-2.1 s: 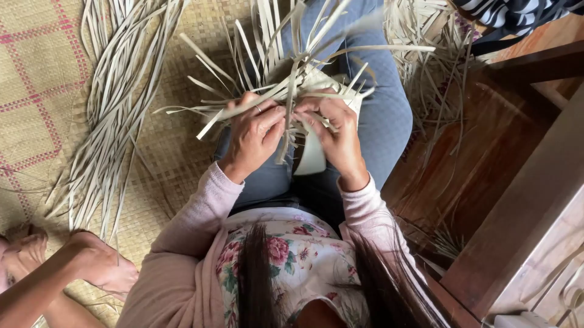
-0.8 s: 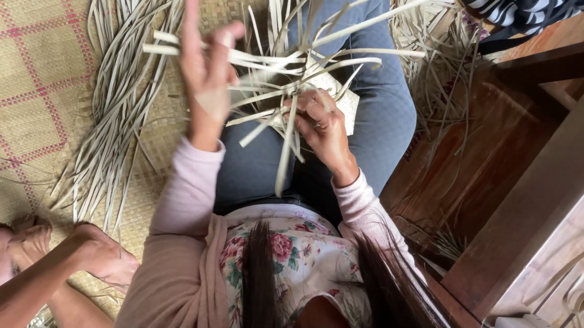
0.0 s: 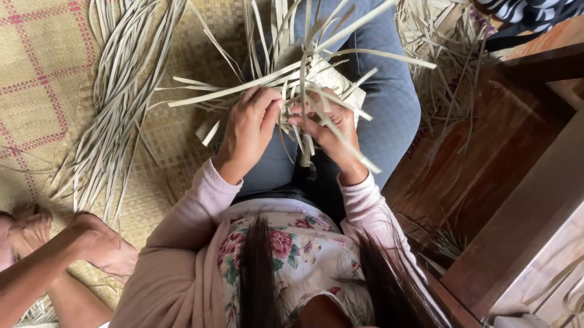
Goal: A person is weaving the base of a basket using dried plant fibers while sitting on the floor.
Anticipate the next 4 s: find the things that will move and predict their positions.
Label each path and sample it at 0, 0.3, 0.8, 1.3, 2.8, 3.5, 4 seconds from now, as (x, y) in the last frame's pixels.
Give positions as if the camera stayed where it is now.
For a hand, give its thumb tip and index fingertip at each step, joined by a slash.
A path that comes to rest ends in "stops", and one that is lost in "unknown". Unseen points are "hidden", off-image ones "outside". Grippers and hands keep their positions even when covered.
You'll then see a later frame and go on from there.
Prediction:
partly woven plant fiber basket: (310, 87) (314, 84) (323, 80) (319, 78) (337, 81) (331, 80) (328, 79)
left hand: (283, 101)/(282, 98) (281, 106)/(283, 109) (298, 97)/(297, 99) (297, 112)/(299, 107) (297, 100)/(302, 108) (300, 104)/(305, 108) (302, 103)/(307, 105)
right hand: (286, 124)/(289, 112) (293, 124)/(297, 120) (290, 124)/(299, 116) (310, 110)/(311, 113) (309, 116)/(306, 112) (307, 102)/(316, 91) (311, 104)/(312, 104)

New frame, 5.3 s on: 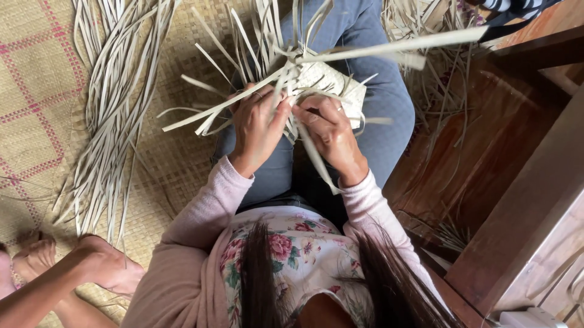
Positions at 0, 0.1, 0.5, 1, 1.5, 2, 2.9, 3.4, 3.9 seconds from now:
left hand: (290, 100)/(286, 101) (295, 102)/(292, 110) (295, 97)/(294, 91) (294, 104)/(298, 98) (292, 97)/(296, 93) (296, 103)/(303, 91) (288, 83)/(283, 80) (272, 107)/(277, 101) (250, 110)/(264, 93)
right hand: (297, 117)/(291, 109) (305, 117)/(296, 114) (302, 96)/(297, 89) (304, 94)/(300, 87) (314, 101)/(314, 100) (447, 113)/(439, 105) (291, 108)/(290, 96) (269, 126)/(280, 113) (286, 113)/(284, 107)

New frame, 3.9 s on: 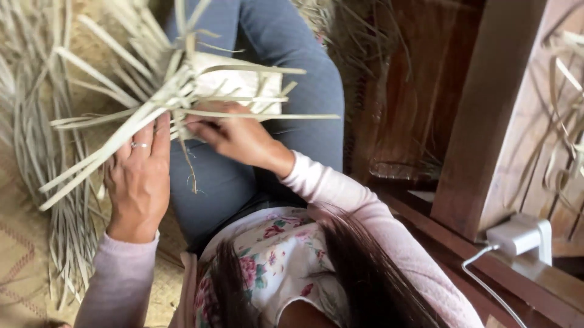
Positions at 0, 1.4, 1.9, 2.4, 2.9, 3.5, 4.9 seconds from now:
partly woven plant fiber basket: (210, 87) (187, 113) (187, 116) (183, 113) (196, 115) (202, 117) (187, 124)
left hand: (155, 140)/(161, 117) (188, 135)/(184, 132) (177, 132)/(182, 137) (179, 130)/(183, 136) (183, 136)/(187, 137) (182, 138)/(188, 141) (197, 130)/(188, 133)
right hand: (192, 131)/(187, 125) (193, 120)/(199, 121) (196, 116)/(204, 119) (202, 114)/(205, 110) (186, 144)/(183, 131) (188, 142)/(189, 141) (177, 135)/(180, 124)

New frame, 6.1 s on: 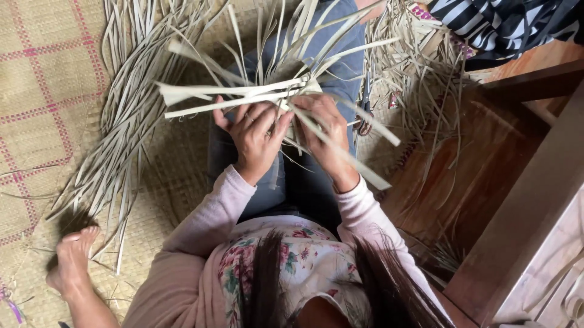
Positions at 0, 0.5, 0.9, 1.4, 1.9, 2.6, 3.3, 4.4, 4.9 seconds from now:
partly woven plant fiber basket: (294, 100) (291, 108) (289, 110) (291, 107) (297, 113) (294, 109) (307, 105) (301, 112) (312, 118)
left hand: (293, 110)/(282, 110) (290, 96)/(280, 91) (286, 88)/(275, 75) (277, 134)/(286, 125) (279, 105)/(274, 109) (291, 110)/(284, 120) (286, 116)/(284, 123) (297, 124)/(295, 114) (293, 120)/(288, 120)
right hand: (296, 109)/(295, 111) (293, 129)/(296, 125) (312, 111)/(324, 98) (299, 115)/(308, 95) (423, 109)/(425, 99) (297, 125)/(295, 128) (350, 135)/(349, 130) (308, 115)/(302, 102) (368, 80)/(360, 76)

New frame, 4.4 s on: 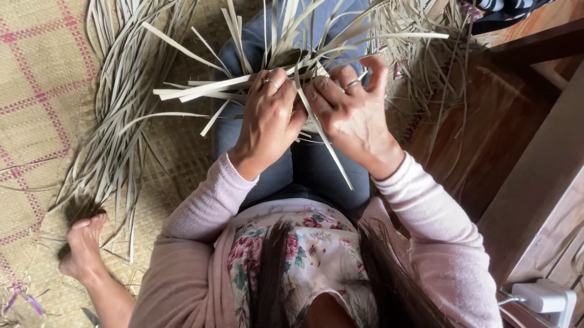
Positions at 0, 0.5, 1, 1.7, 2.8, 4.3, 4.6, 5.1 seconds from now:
partly woven plant fiber basket: (303, 91) (315, 97) (308, 101) (300, 105) (301, 108) (305, 112) stops
left hand: (299, 104)/(296, 93) (295, 101)/(290, 101) (293, 107)/(286, 112) (285, 115)/(283, 121) (283, 114)/(281, 126) (288, 115)/(285, 123) (289, 113)/(288, 119) (291, 121)/(288, 118)
right hand: (312, 95)/(305, 80) (377, 52)/(369, 48) (318, 95)/(311, 107) (298, 119)/(294, 115) (291, 129)/(293, 111) (298, 108)/(298, 99) stops

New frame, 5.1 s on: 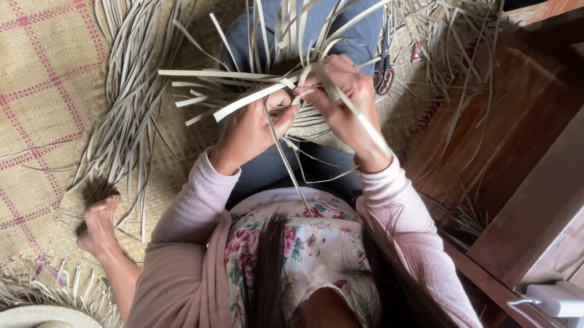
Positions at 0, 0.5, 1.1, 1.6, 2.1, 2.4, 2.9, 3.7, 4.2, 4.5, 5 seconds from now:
partly woven plant fiber basket: (308, 102) (313, 98) (303, 103) (306, 103) (304, 102) (294, 99) (298, 105) (282, 106) (281, 109) (293, 103) (306, 67)
left hand: (292, 111)/(289, 108) (289, 101)/(289, 107) (296, 103)/(292, 114) (294, 104)/(286, 121) (296, 105)/(288, 115) (289, 91)/(276, 111) (296, 107)/(287, 101) (185, 8)/(193, 12) (276, 114)/(274, 109) (272, 100)/(269, 105) (289, 53)/(288, 51)
right hand: (301, 93)/(300, 87) (292, 127)/(286, 122) (303, 88)/(310, 100) (307, 106)/(321, 114) (303, 100)/(313, 99) (297, 113)/(297, 115) (294, 103)/(295, 102) (288, 111)/(279, 88) (285, 110)/(280, 97) (296, 124)/(303, 80) (298, 101)/(335, 45)

